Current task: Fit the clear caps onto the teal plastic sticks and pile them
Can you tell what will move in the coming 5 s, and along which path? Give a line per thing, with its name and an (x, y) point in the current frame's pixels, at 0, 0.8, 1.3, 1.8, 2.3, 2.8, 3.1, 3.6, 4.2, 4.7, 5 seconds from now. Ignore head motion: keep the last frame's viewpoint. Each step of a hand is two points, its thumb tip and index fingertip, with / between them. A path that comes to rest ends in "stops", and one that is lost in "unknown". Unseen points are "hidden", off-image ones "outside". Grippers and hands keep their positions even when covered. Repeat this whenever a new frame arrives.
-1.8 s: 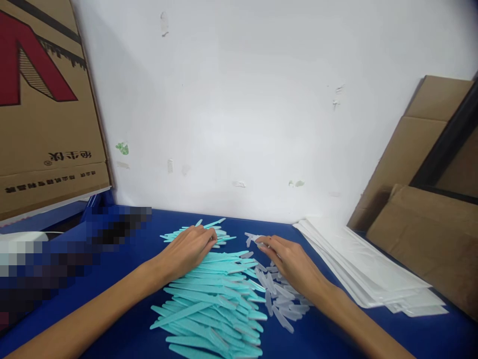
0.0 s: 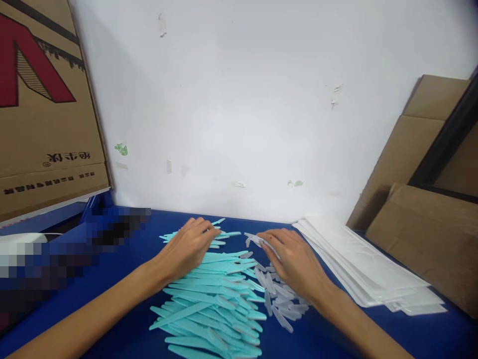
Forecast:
clear plastic cap: hidden hidden hidden hidden (265, 246) (254, 246) (249, 250) (246, 252) (244, 248) hidden hidden
left hand: (209, 235)/(220, 235) (219, 258)/(217, 256) (218, 252)/(215, 258) (216, 248)/(216, 251) (219, 247)/(220, 250) (223, 251)/(225, 252) (225, 253)/(227, 253) (227, 254)/(230, 254) (224, 248)/(228, 250) (193, 228)/(194, 232) (193, 230)/(198, 231)
right hand: (264, 245)/(257, 237) (265, 250)/(262, 248) (264, 249)/(261, 250) (263, 250)/(260, 253) (265, 250)/(252, 229) (256, 243)/(260, 240) (252, 249)/(260, 252) (251, 253)/(259, 255) (248, 256)/(251, 251) (258, 242)/(256, 247) (259, 242)/(257, 246)

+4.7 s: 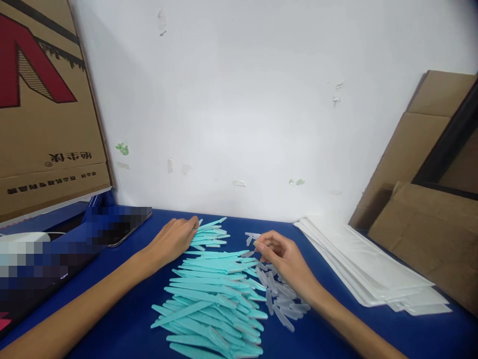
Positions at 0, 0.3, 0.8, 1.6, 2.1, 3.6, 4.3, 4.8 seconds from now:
teal plastic stick: hidden hidden (225, 253) (223, 251) (224, 243) (216, 226) hidden hidden
clear plastic cap: hidden hidden hidden (258, 237) (255, 241) (236, 225) hidden hidden
left hand: (194, 228)/(195, 231) (194, 230)/(199, 230) (207, 235)/(207, 238) (215, 250)/(214, 256) (216, 241)/(216, 246) (208, 227)/(210, 229) (205, 236)/(204, 239) (210, 250)/(206, 255)
right hand: (258, 242)/(257, 246) (260, 241)/(258, 245) (268, 250)/(255, 240) (266, 244)/(267, 250) (262, 247)/(255, 242) (265, 243)/(257, 229) (266, 250)/(256, 245) (265, 249)/(259, 250)

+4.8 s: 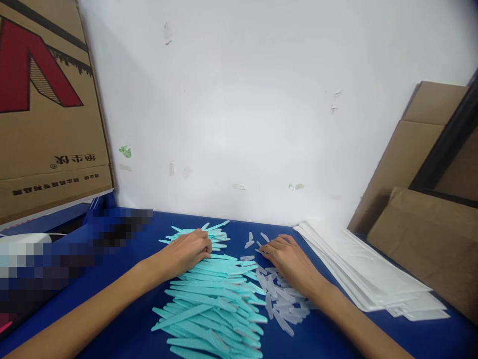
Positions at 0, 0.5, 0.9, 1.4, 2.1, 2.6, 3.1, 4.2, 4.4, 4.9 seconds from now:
teal plastic stick: (212, 256) (213, 255) (225, 246) (227, 249) (229, 248) (226, 242) (227, 244) (226, 246) (229, 252) (222, 234)
clear plastic cap: hidden (258, 250) (258, 249) (258, 250) (260, 246) (256, 241) (254, 243) (254, 246) (249, 252) (239, 233)
left hand: (210, 253)/(207, 258) (209, 252)/(207, 255) (217, 246)/(215, 250) (219, 250)/(221, 252) (220, 248)/(223, 250) (216, 244)/(219, 246) (215, 242)/(219, 246) (220, 246)/(223, 247) (223, 251)/(227, 251) (210, 235)/(215, 237)
right hand: (265, 253)/(259, 254) (264, 250)/(262, 253) (260, 252)/(254, 244) (257, 250)/(260, 248) (264, 240)/(260, 244) (263, 244)/(255, 238) (264, 245)/(255, 242) (263, 246)/(253, 244) (259, 253)/(249, 250) (258, 254)/(249, 245)

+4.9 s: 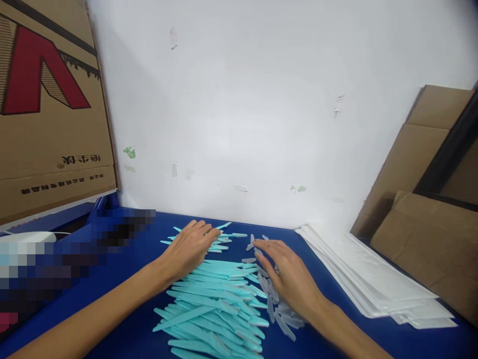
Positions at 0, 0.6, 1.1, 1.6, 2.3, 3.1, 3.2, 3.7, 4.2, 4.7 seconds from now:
teal plastic stick: hidden (225, 264) (225, 264) (225, 262) (230, 258) (207, 232) hidden hidden hidden hidden
clear plastic cap: hidden hidden (258, 260) (258, 254) (250, 260) (222, 231) hidden hidden hidden hidden
left hand: (212, 237)/(217, 238) (222, 261)/(223, 261) (223, 271)/(223, 269) (224, 264)/(223, 266) (226, 256)/(226, 257) (208, 233)/(212, 234) (201, 229)/(206, 229) (201, 238)/(204, 230) (200, 236)/(210, 232) (200, 235)/(207, 227)
right hand: (260, 257)/(251, 248) (265, 259)/(255, 258) (265, 259)/(254, 262) (270, 258)/(256, 255) (259, 263)/(249, 258) (264, 259)/(251, 240) (276, 262)/(253, 240) (263, 259)/(250, 246) (266, 261)/(249, 251) (264, 262)/(249, 254)

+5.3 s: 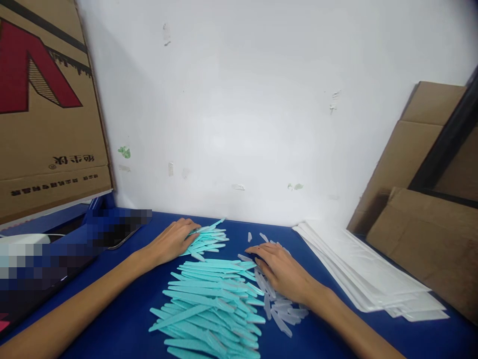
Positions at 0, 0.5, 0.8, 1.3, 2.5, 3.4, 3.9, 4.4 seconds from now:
capped teal plastic stick: hidden (214, 225) (214, 225) (214, 225) (204, 222) hidden hidden hidden
left hand: (200, 234)/(203, 229) (201, 240)/(202, 232) (199, 255)/(206, 234) (200, 243)/(202, 230) (213, 224)/(214, 219) (217, 264)/(221, 266) (222, 254)/(225, 258) (221, 253)/(226, 256)
right hand: (260, 261)/(245, 252) (260, 257)/(253, 258) (262, 256)/(255, 259) (261, 256)/(255, 258) (263, 256)/(254, 258) (273, 257)/(252, 251) (259, 259)/(250, 253) (258, 262)/(248, 254)

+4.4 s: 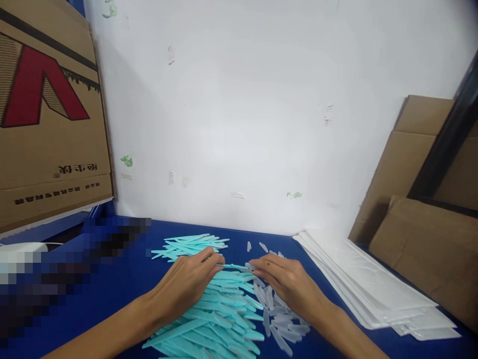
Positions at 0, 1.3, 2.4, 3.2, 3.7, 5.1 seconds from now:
teal plastic stick: (226, 266) (203, 241) hidden hidden hidden hidden
clear plastic cap: (244, 269) (244, 269) (248, 263) (251, 258) (250, 257) hidden
left hand: (219, 264)/(224, 267) (200, 246)/(208, 243) (215, 261)/(216, 264) (215, 260)/(219, 262) (216, 259)/(222, 259) (216, 274)/(217, 278)
right hand: (257, 273)/(246, 265) (256, 273)/(243, 266) (261, 269)/(246, 264) (257, 262)/(252, 260) (259, 258)/(253, 256) (259, 279)/(258, 282)

